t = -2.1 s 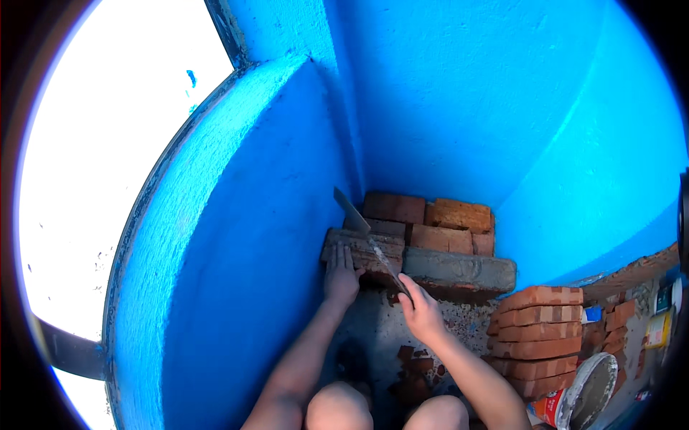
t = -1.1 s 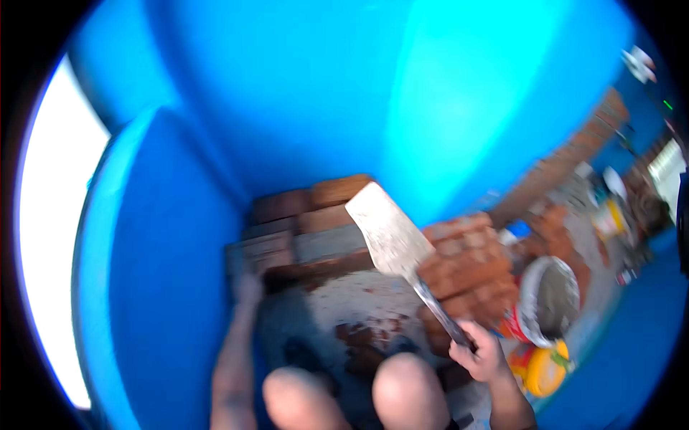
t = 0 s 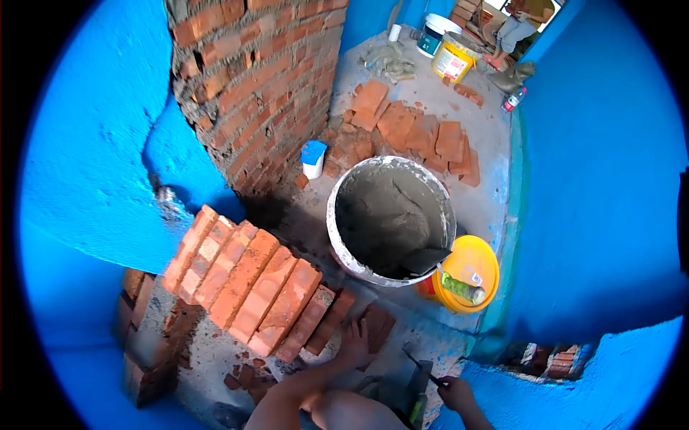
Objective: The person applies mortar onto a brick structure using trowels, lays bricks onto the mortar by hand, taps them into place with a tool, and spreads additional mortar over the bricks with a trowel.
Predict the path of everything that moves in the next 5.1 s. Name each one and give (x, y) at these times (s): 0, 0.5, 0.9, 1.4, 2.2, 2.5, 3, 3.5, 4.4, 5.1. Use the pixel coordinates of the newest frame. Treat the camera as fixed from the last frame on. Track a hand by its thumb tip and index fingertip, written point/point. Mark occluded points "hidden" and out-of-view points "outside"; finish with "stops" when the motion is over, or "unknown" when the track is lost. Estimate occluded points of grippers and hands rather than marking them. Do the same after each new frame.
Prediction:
long all-metal brick trowel: (421, 367) (417, 364) (418, 360) (438, 352) (406, 368) (325, 370) (150, 325) (136, 323) (135, 311) (138, 355)
whole red brick: (372, 330) (384, 332) (342, 351) (163, 390) (137, 332) stops
left hand: (375, 355)/(364, 319) (385, 338)/(380, 316) (327, 350)/(341, 343) (185, 403)/(159, 341) (158, 347)/(137, 306) (156, 348)/(132, 312) (155, 361)/(130, 333) (156, 360)/(130, 332) (149, 352)/(131, 333) (136, 360)/(125, 352)
right hand: (438, 388)/(438, 381) (431, 388)/(429, 381) (433, 373)/(433, 367) (445, 363)/(446, 361) (435, 395)/(437, 397) (375, 414)/(381, 410) (198, 373)/(197, 361) (180, 352)/(161, 336) (185, 349)/(167, 333) (182, 375)/(165, 360)

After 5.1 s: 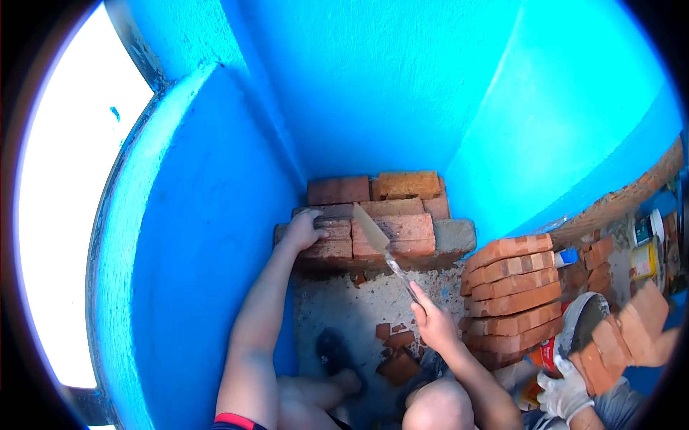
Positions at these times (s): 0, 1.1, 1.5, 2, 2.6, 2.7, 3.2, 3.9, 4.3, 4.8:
long all-metal brick trowel: (382, 246) (381, 294) (457, 287) (473, 335) hidden hidden hidden hidden (468, 328) (464, 241)
broken half brick: (398, 368) (398, 368) (398, 368) (398, 368) (408, 361) (407, 360) (458, 280) (467, 231) (462, 231) (461, 231)
left hand: (330, 232)/(323, 215) (325, 222)/(313, 212) (320, 256)/(309, 245) (367, 308)/(362, 305) (405, 377)/(391, 345) (405, 377)/(388, 344) (437, 303)/(435, 252) (450, 250)/(457, 210) (439, 237)/(435, 209) (437, 237)/(434, 209)
right hand: (415, 305)/(415, 281) (409, 323)/(413, 336) (466, 327)/(466, 340) (480, 355)/(469, 360) (487, 429)/(483, 429) (485, 425)/(482, 423) (482, 414)/(478, 413) (474, 429)/(471, 429) (483, 388)/(479, 381) (466, 282)/(463, 285)

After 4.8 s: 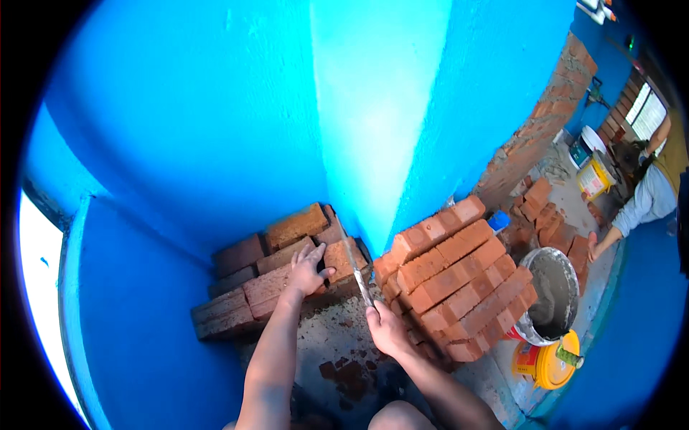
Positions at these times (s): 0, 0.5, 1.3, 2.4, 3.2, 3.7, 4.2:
long all-metal brick trowel: (354, 267) (375, 300) (359, 315) (357, 298) (213, 323) (215, 307) (209, 306)
green-handled trowel: (563, 349) (563, 349) (563, 349) (563, 349) (556, 333) (547, 301) (543, 318)
left hand: (335, 269)/(324, 243) (325, 270)/(316, 244) (293, 405)/(271, 372) (324, 379)/(305, 347) (229, 333)/(238, 338) (230, 333)/(236, 340) (222, 332)/(227, 344)
right hand: (371, 306)/(373, 308) (390, 348)/(386, 350) (372, 352)/(365, 354) (383, 372)/(377, 368) (550, 355)/(555, 347) (558, 313)/(559, 310) (554, 330)/(555, 322)

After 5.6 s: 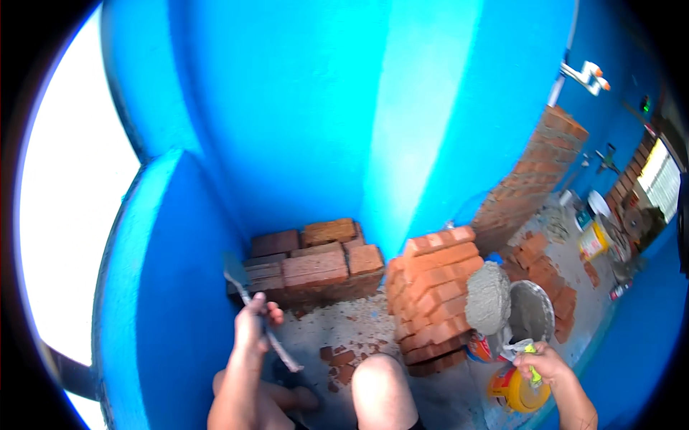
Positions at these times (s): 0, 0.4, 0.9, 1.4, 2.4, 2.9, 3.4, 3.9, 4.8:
long all-metal brick trowel: (240, 286) (327, 286) (329, 273) (326, 269) (340, 265) (351, 262) (361, 265) stops
green-handled trowel: (495, 317) (327, 286) (257, 270) (250, 273) (285, 314) (278, 302) (311, 274) (291, 287) (306, 291)
left hand: (260, 293)/(266, 305) (326, 326)/(325, 338) (327, 318)/(330, 330) (329, 311)/(338, 326) (334, 308)/(344, 323) (345, 305)/(356, 316) (355, 307)/(364, 322) (353, 307)/(362, 323) (350, 306)/(359, 318)
right hand: (517, 362)/(520, 362) (371, 316)/(377, 316) (293, 280)/(296, 271) (280, 274)/(287, 276) (308, 321)/(309, 317) (318, 302)/(321, 305) (353, 297)/(352, 297) (332, 309)/(330, 299) (345, 299)/(345, 302)

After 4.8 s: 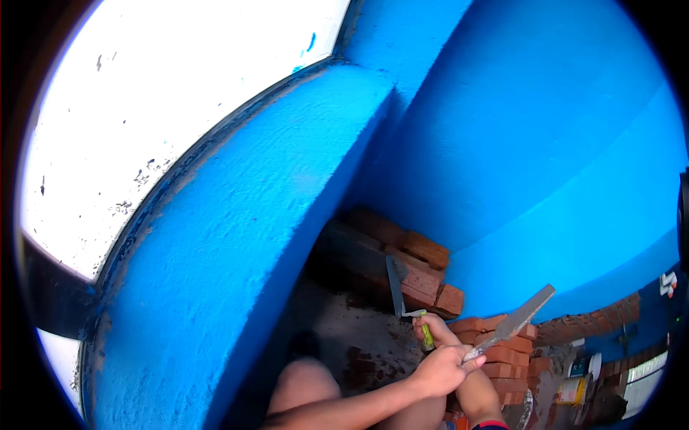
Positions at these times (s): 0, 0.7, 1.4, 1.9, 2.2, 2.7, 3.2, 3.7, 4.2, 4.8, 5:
long all-metal brick trowel: (510, 327) (415, 271) (430, 260) (426, 262) (418, 259) (415, 245) (425, 243) (412, 241) (410, 242) (421, 244) (419, 242)
green-handled trowel: (398, 298) (532, 421) (490, 414) (510, 414) (536, 422) (508, 366) (435, 291) (443, 287) (429, 278) (451, 284) (471, 299)
left hand: (487, 357)/(475, 366) (417, 309)/(402, 332) (424, 296)/(408, 312) (423, 295)/(405, 315) (417, 292)/(401, 312) (416, 281)/(407, 298) (426, 279)/(414, 299) (411, 279)/(400, 301) (409, 278)/(397, 303) (420, 280)/(408, 303) (424, 280)/(410, 302)
right hand: (420, 322)/(417, 324) outside (492, 416)/(488, 423) (511, 428)/outside outside (506, 394)/(495, 397) (412, 298)/(407, 304) (433, 286)/(427, 286) (416, 285)/(408, 286) (439, 296)/(432, 297) (461, 309)/(451, 313)

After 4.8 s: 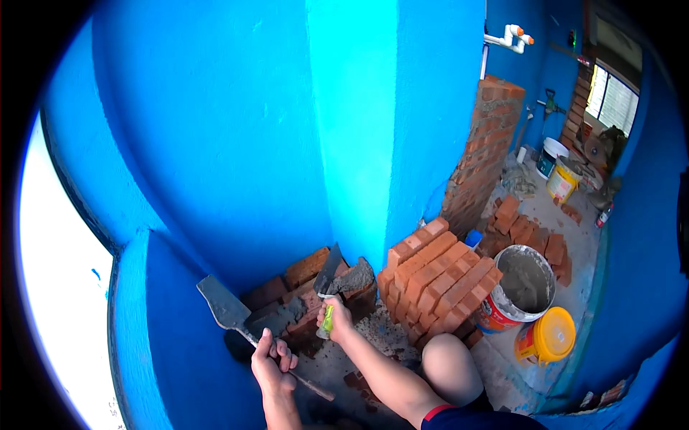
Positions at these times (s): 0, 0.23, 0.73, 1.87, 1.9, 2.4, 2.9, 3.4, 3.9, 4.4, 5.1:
long all-metal brick trowel: (231, 315) (228, 316) (230, 316) (224, 313) (225, 312) (230, 314) (213, 338) (209, 338) (228, 326) (244, 329) (224, 335)
green-handled trowel: (327, 282) (352, 274) (344, 284) (371, 273) (372, 277) (486, 242) (531, 284) (511, 289) (519, 283) (524, 275) (337, 276)
left hand: (261, 331)/(269, 352) (261, 330)/(267, 351) (263, 328)/(272, 349) (260, 327)/(267, 349) (260, 326)/(267, 348) (258, 324)/(264, 339) (242, 351)/(248, 371) (237, 348)/(244, 368) (255, 338)/(264, 358) (274, 344)/(274, 359) (263, 346)/(266, 363)
right hand: (330, 298)/(327, 305) (353, 289)/(352, 298) (351, 297)/(353, 301) (372, 305)/(383, 286) (372, 309)/(382, 287) (479, 311)/(492, 295) (536, 297)/(536, 296) (512, 296)/(516, 292) (537, 297)/(535, 297) (546, 296)/(543, 294) (372, 283)/(373, 278)

